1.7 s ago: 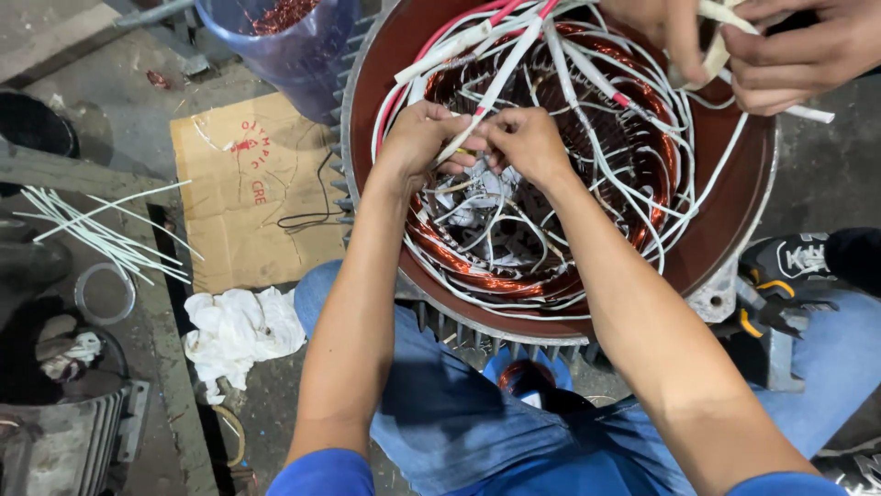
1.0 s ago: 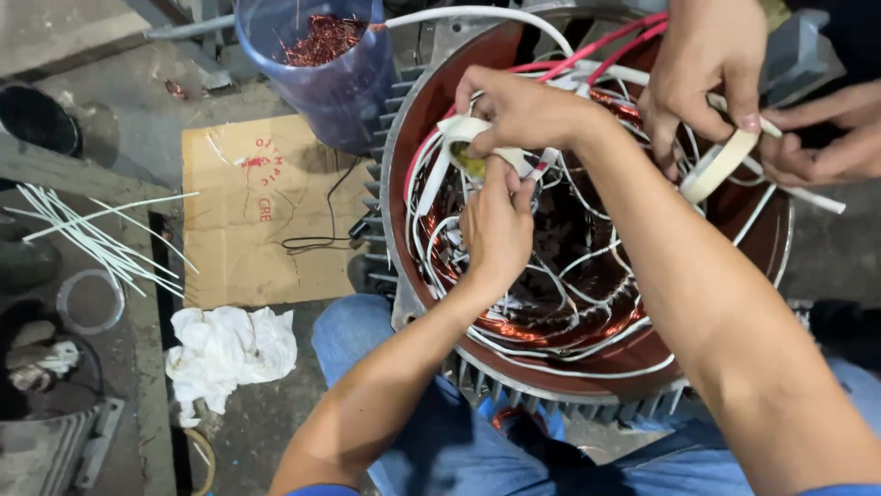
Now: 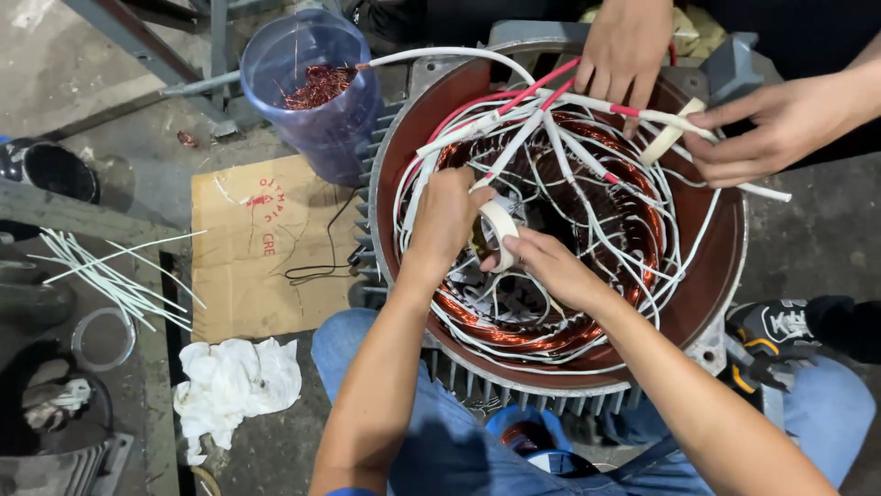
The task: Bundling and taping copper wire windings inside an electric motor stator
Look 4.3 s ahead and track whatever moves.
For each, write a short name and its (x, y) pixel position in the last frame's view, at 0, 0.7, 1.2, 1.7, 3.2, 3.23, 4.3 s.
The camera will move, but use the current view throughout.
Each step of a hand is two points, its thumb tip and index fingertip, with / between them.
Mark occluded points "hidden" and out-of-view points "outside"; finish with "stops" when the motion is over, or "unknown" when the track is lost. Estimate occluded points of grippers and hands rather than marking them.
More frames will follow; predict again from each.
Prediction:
masking tape roll with yellow core: (496, 236) (485, 229) (483, 212) hidden (495, 231) (496, 227) (495, 197)
left hand: (489, 197)/(479, 196) (486, 186)/(478, 191) (482, 187)/(476, 185) (483, 184)/(465, 177) (482, 185)/(477, 174) (490, 184)/(480, 179) (482, 179)/(480, 191)
right hand: (498, 236)/(483, 232) (497, 250)/(487, 234) (490, 172)/(481, 171) (469, 178)/(487, 180) (526, 225)/(499, 210) (531, 218)/(497, 212) (462, 166)/(448, 162)

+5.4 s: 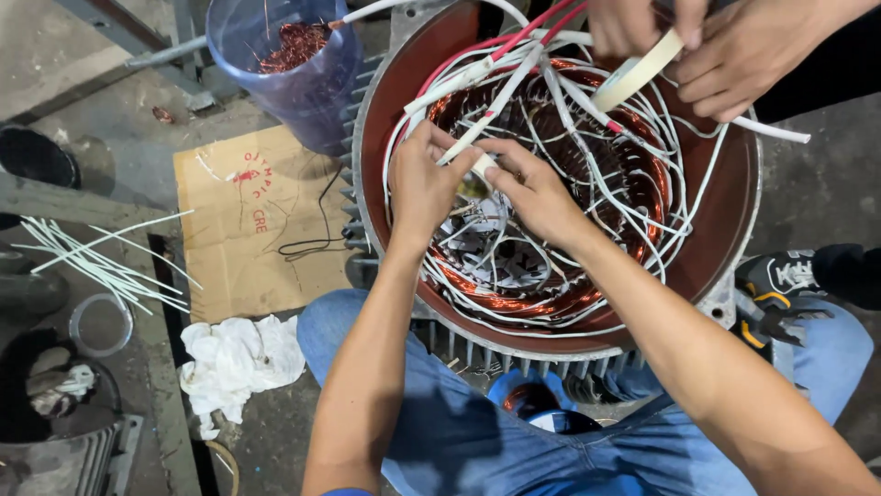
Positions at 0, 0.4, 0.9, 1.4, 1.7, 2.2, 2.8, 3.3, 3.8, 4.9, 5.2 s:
masking tape roll with yellow core: (476, 172) (433, 125) (443, 158) (457, 186) (435, 132) (464, 174) (406, 119) (459, 192) (454, 187) (432, 133) (460, 170)
white sleeved lead wire: (489, 116) (515, 70) (485, 121) (476, 123) (463, 134) (470, 143) (450, 157) (476, 122) (459, 160) (470, 146) (472, 142)
left hand: (476, 154)/(457, 148) (461, 150)/(457, 143) (432, 169)/(451, 159) (457, 156)/(440, 156) (447, 154)/(445, 143) (460, 146)/(447, 150) (443, 169)/(431, 163) (436, 150)/(440, 169) (461, 165)/(439, 162) (441, 159)/(444, 153) (460, 164)/(452, 180)
right hand: (485, 175)/(473, 142) (426, 105)/(418, 90) (476, 159)/(469, 140) (463, 188)/(453, 184) (452, 110)/(451, 101) (461, 129)/(427, 73) (437, 156)/(456, 114) (479, 220)/(475, 190) (463, 168)/(451, 152) (468, 135)/(471, 140) (466, 163)/(482, 137)

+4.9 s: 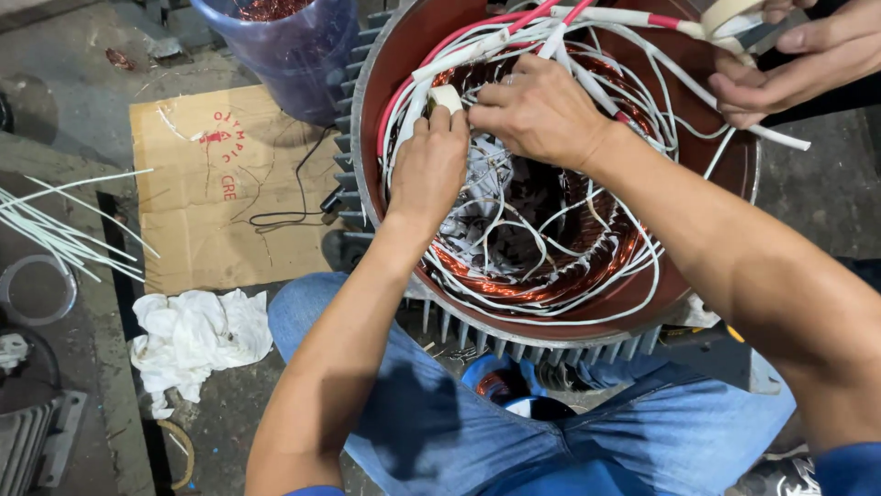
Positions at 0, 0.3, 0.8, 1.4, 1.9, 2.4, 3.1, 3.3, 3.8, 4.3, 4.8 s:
masking tape roll with yellow core: (445, 105) (472, 146) (464, 136) (426, 82) (486, 158) (490, 176) (478, 169) (478, 187) (467, 160) (467, 147) (457, 51)
white sleeved lead wire: (485, 121) (488, 118) (490, 122) (528, 68) (504, 90) (507, 102) (510, 105) (506, 110) (500, 98) (544, 51) (480, 115)
left hand: (452, 133)/(456, 128) (473, 140)/(462, 156) (472, 144)/(458, 147) (465, 152)/(462, 136) (457, 136)/(466, 127) (462, 131)/(467, 135) (462, 133)/(473, 127) (467, 148)/(469, 142) (464, 134)/(459, 132) (454, 120)/(459, 111) (476, 136)/(459, 129)
right hand: (487, 108)/(490, 114) (480, 140)/(500, 113) (482, 121)/(474, 98) (450, 129)/(467, 105) (492, 217)/(498, 175) (510, 182)/(492, 171) (485, 155)/(471, 135) (475, 162)/(460, 147) (465, 145)/(463, 121) (460, 98)/(445, 80) (476, 82)/(522, 49)

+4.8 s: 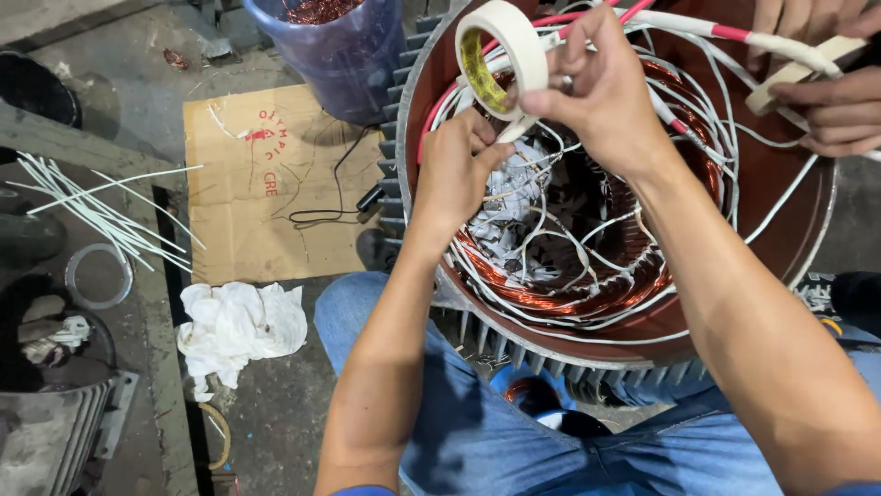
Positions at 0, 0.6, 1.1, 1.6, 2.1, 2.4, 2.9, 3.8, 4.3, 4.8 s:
masking tape roll with yellow core: (501, 62) (562, 173) (538, 164) (511, 118) (500, 98) (509, 104) (497, 74) (531, 122) (533, 54) (567, 170)
white sleeved lead wire: (520, 125) (546, 112) (545, 115) (545, 107) (550, 101) (555, 111) (537, 133) (558, 113) (548, 115) (553, 118)
left hand: (515, 146)/(498, 139) (504, 112)/(505, 151) (507, 138)/(503, 152) (518, 148)/(503, 147) (532, 125)/(526, 163) (537, 136)/(534, 154) (529, 143)/(539, 156) (540, 148)/(524, 140) (532, 147)/(520, 131) (531, 146)/(541, 128)
right hand: (519, 94)/(571, 61) (592, 191)/(581, 149) (547, 181)/(533, 157) (518, 134)/(511, 123) (516, 130)/(509, 117) (527, 149)/(530, 117) (512, 112)/(515, 34) (555, 114)/(559, 92) (536, 83)/(566, 38) (578, 161)/(564, 135)

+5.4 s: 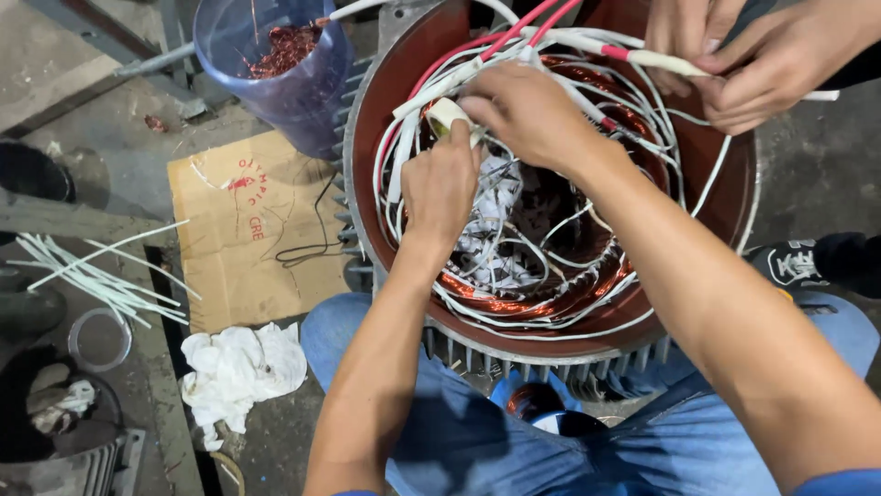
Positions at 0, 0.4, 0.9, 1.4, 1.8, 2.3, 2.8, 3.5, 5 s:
masking tape roll with yellow core: (449, 124) (441, 119) (478, 85) (513, 164) (485, 156) (446, 139) (443, 134) (432, 119) (551, 247)
white sleeved lead wire: (479, 132) (480, 138) (473, 139) (481, 130) (486, 138) (474, 140) (476, 145) hidden (495, 124)
left hand: (482, 143)/(458, 137) (472, 153)/(456, 169) (461, 150)/(467, 165) (480, 136)/(473, 148) (481, 139)/(471, 165) (467, 144)/(469, 164) (472, 149)/(486, 169) (482, 167)/(494, 164) (491, 154)/(483, 152)
right hand: (463, 107)/(472, 108) (442, 122)/(452, 83) (509, 105)/(534, 78) (534, 148)/(511, 139) (490, 159)/(479, 145) (460, 155)/(454, 157) (468, 158)/(468, 155) (453, 138)/(453, 76) (531, 279)/(514, 243)

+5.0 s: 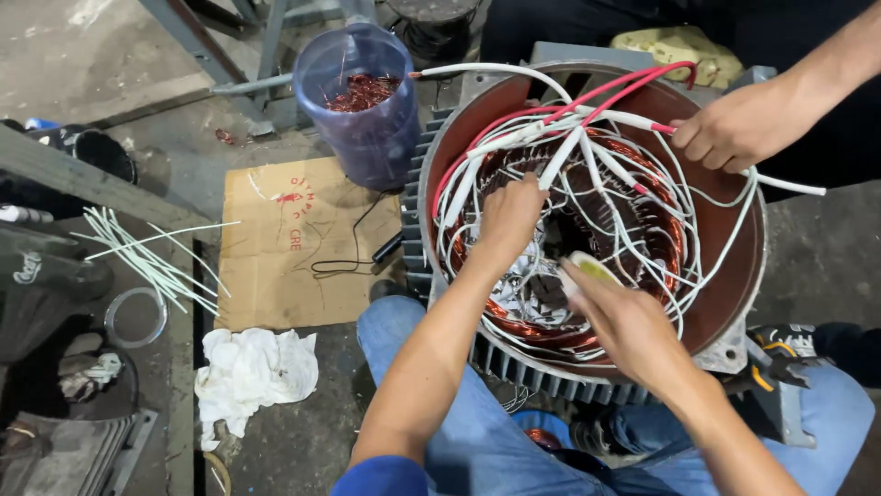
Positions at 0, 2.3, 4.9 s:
masking tape roll with yellow core: (592, 278) hidden (756, 494)
white sleeved lead wire: (548, 176) hidden (543, 200)
black corded soldering iron: (388, 248) (403, 244) (413, 260)
left hand: (542, 200)/(534, 198) (394, 273)/(385, 264) (348, 319)/(349, 316)

